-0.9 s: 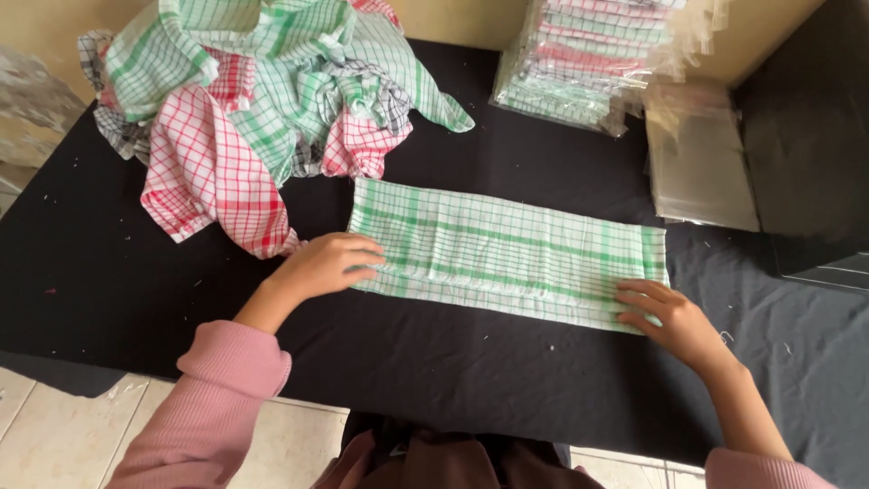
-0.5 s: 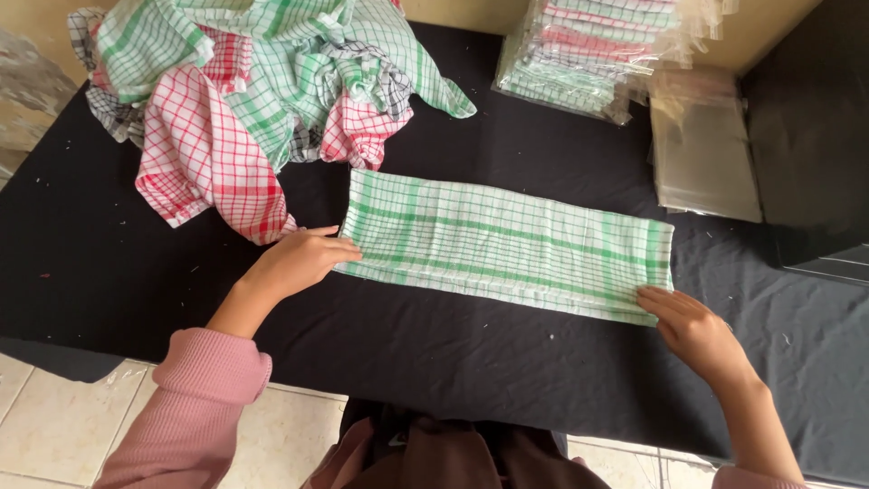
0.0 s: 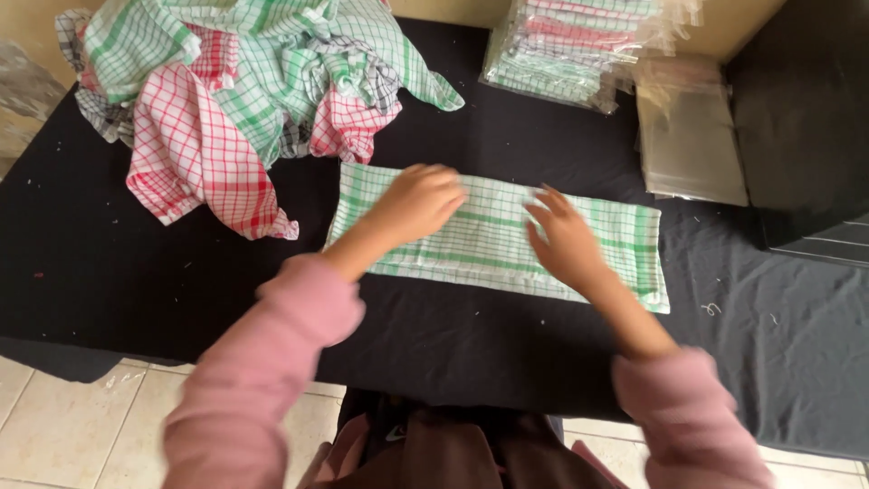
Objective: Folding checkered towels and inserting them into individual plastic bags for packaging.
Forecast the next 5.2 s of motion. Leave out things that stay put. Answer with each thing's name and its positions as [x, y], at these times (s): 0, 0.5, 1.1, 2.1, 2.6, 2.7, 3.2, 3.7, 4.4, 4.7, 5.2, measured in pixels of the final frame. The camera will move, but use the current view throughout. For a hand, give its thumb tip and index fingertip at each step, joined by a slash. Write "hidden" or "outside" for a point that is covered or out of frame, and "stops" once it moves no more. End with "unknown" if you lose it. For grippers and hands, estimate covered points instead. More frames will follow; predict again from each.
green and white checkered towel: [498, 236] [498, 236] [498, 236] [498, 236] [496, 236] [497, 236] [545, 243] stops
left hand: [459, 203]/[450, 202] [445, 207]/[451, 177] [490, 235]/[490, 202] [425, 198]/[421, 169] [368, 211]/[337, 202] [370, 208]/[349, 198] [483, 220]/[479, 191] [473, 236]/[483, 213] [431, 292]/[465, 225] [428, 295]/[468, 229] [440, 257]/[456, 213]
right hand: [532, 224]/[528, 208] [550, 222]/[557, 192] [504, 231]/[512, 200] [573, 229]/[583, 200] [550, 215]/[552, 192] [518, 205]/[509, 187] [521, 182]/[485, 194] [501, 207]/[506, 221] [495, 223]/[520, 197] [483, 216]/[494, 183] [477, 222]/[485, 195]

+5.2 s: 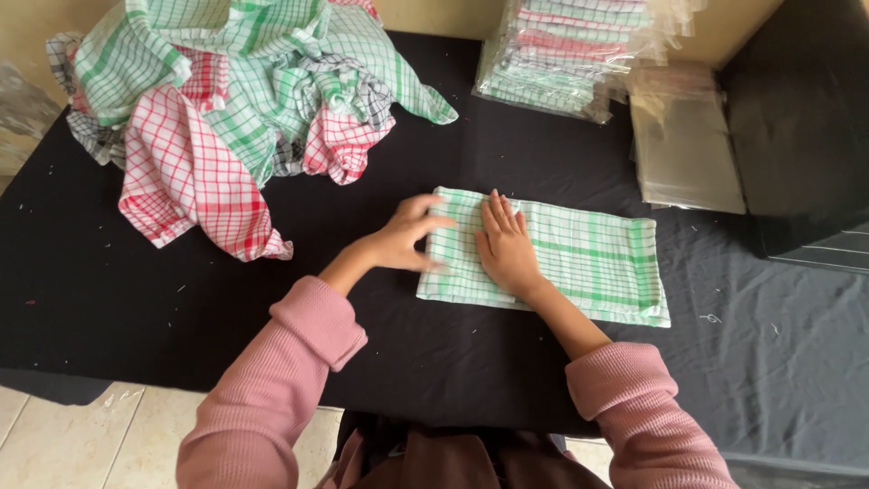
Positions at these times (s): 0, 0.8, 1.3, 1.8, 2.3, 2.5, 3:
green and white checkered towel: [543, 257] [543, 256] [549, 253] [575, 257] [576, 260] [577, 265] [578, 270]
left hand: [439, 268]/[454, 223] [453, 283]/[448, 204] [456, 252]/[457, 216] [549, 250]/[545, 203] [582, 282]/[576, 241] [583, 279]/[579, 251] [547, 304]/[555, 255]
right hand: [476, 232]/[483, 204] [488, 240]/[497, 206] [520, 208]/[514, 193] [544, 210]/[522, 201] [566, 206]/[556, 220] [571, 219]/[569, 228] [573, 222]/[583, 223]

